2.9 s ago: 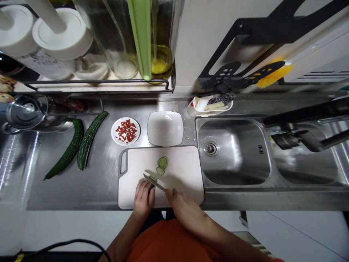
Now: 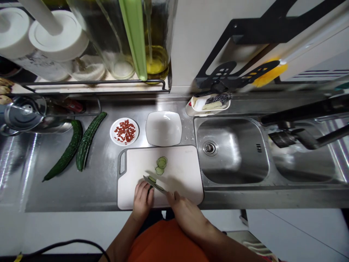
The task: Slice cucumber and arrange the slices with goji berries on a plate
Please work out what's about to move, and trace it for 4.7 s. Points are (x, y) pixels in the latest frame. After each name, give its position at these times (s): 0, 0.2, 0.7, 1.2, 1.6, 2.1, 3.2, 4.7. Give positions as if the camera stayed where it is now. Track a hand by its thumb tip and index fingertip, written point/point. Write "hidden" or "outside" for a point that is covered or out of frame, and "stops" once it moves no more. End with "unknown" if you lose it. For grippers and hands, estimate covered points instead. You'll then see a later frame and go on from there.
kitchen knife: (159, 187) (159, 187) (157, 186) (156, 185) (155, 181) (153, 179) (159, 188) (155, 182)
right hand: (180, 202)/(169, 200) (179, 202)/(169, 198) (175, 199)/(166, 195) (173, 197)/(165, 193) (168, 193)/(164, 191) (166, 190)/(161, 189) (180, 204)/(168, 199) (168, 194)/(162, 192)

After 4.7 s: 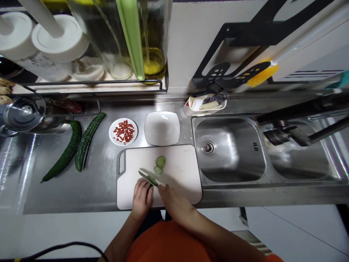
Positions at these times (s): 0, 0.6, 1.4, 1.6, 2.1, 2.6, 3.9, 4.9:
kitchen knife: (154, 180) (152, 178) (163, 180) (165, 182) (172, 174) (176, 192) (181, 194) (177, 189)
cut cucumber piece: (149, 184) (149, 185) (121, 183) (122, 184) (120, 187) stops
cucumber slice: hidden hidden hidden hidden hidden hidden (168, 166) (152, 178)
left hand: (150, 189)/(151, 183) (150, 189)/(151, 182) (124, 184)/(119, 177) (127, 184)/(122, 177) (169, 188)/(172, 179) (164, 172)/(165, 168) (168, 167)/(167, 166) (150, 177)/(151, 174)
right hand: (167, 193)/(161, 191) (164, 189)/(159, 188) (177, 189)/(169, 185) (177, 190)/(171, 186) (181, 185)/(175, 179) (190, 201)/(180, 195) (195, 206)/(188, 202) (195, 204)/(185, 197)

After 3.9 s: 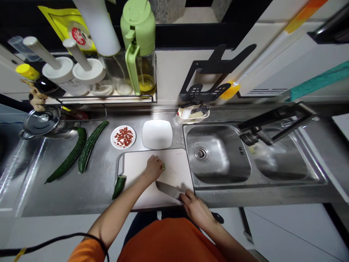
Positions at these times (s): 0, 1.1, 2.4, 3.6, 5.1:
kitchen knife: (174, 192) (171, 188) (160, 189) (173, 193) (172, 191)
cucumber slice: (162, 167) (147, 177) (144, 179) (135, 175) (135, 175)
left hand: (163, 168)/(162, 167) (146, 176)/(147, 174) (140, 179)/(142, 180) (159, 165)/(159, 162) (150, 168)/(153, 165)
right hand: (187, 202)/(181, 199) (186, 201)/(178, 195) (170, 201)/(162, 196) (188, 208)/(178, 202) (188, 207)/(178, 202)

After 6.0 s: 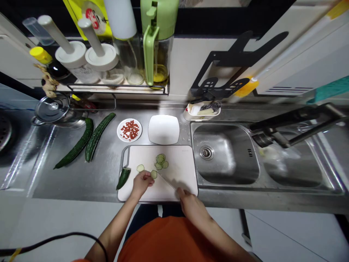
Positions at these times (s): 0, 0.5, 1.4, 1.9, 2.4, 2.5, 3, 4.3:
cucumber slice: (154, 174) (153, 174) (153, 175) (154, 175) (142, 168) stops
cucumber slice: hidden hidden hidden hidden hidden hidden (166, 164) (151, 173)
left hand: (153, 177)/(152, 176) (148, 175)/(150, 179) (144, 173)/(145, 176) (151, 176)/(151, 176) (141, 167)/(141, 162) (149, 166)/(150, 161) (162, 163)/(163, 161) (148, 173)/(149, 175)
right hand: (186, 200)/(178, 193) (181, 199)/(173, 194) (189, 203)/(178, 196) (192, 205)/(180, 198) (192, 204)/(180, 197) (192, 204)/(180, 196) (190, 204)/(179, 195) (183, 200)/(174, 193)

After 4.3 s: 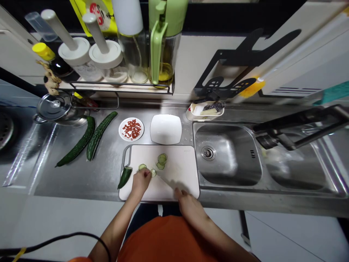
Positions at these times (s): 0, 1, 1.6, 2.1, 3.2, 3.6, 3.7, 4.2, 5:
kitchen knife: (170, 184) (165, 184) (174, 187) (173, 186) (173, 186) (177, 189) (177, 189) (171, 185) (170, 185)
cucumber slice: (153, 172) (153, 173) (143, 168) stops
left hand: (149, 173)/(150, 175) (148, 173)/(149, 175) (139, 169)/(139, 168) (160, 162)/(160, 157) (160, 159)/(161, 160) (156, 169)/(158, 170) (154, 171)/(156, 173) (151, 174)/(153, 173) (152, 173)/(154, 174)
right hand: (186, 200)/(176, 193) (177, 194)/(170, 191) (191, 203)/(180, 197) (190, 203)/(179, 195) (189, 201)/(178, 194) (195, 206)/(184, 200) (197, 206)/(185, 202) (187, 199)/(177, 192) (183, 196)/(174, 191)

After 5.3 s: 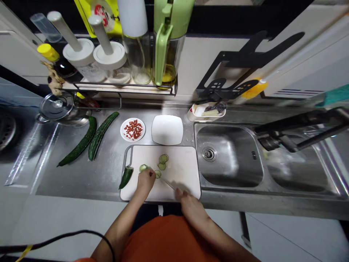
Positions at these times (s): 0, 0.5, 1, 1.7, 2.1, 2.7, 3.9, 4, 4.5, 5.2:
cucumber slice: (158, 174) (152, 171) (145, 168) stops
cucumber slice: hidden hidden hidden (162, 164) (160, 164) (157, 173) (157, 172) (156, 173) (155, 177) (153, 177)
left hand: (154, 173)/(155, 175) (148, 172)/(149, 174) (142, 168)/(142, 162) (161, 163)/(161, 163) (159, 163)/(160, 161) (154, 177)/(156, 176) (155, 174)/(155, 173) (155, 175)/(154, 172) (152, 177)/(154, 176) (149, 177)/(149, 174)
right hand: (187, 199)/(178, 194) (194, 203)/(182, 197) (194, 203)/(182, 196) (193, 203)/(181, 193) (193, 203)/(181, 193) (196, 205)/(184, 198) (195, 204)/(184, 199) (195, 204)/(185, 199) (188, 202)/(178, 194) (182, 202)/(172, 195)

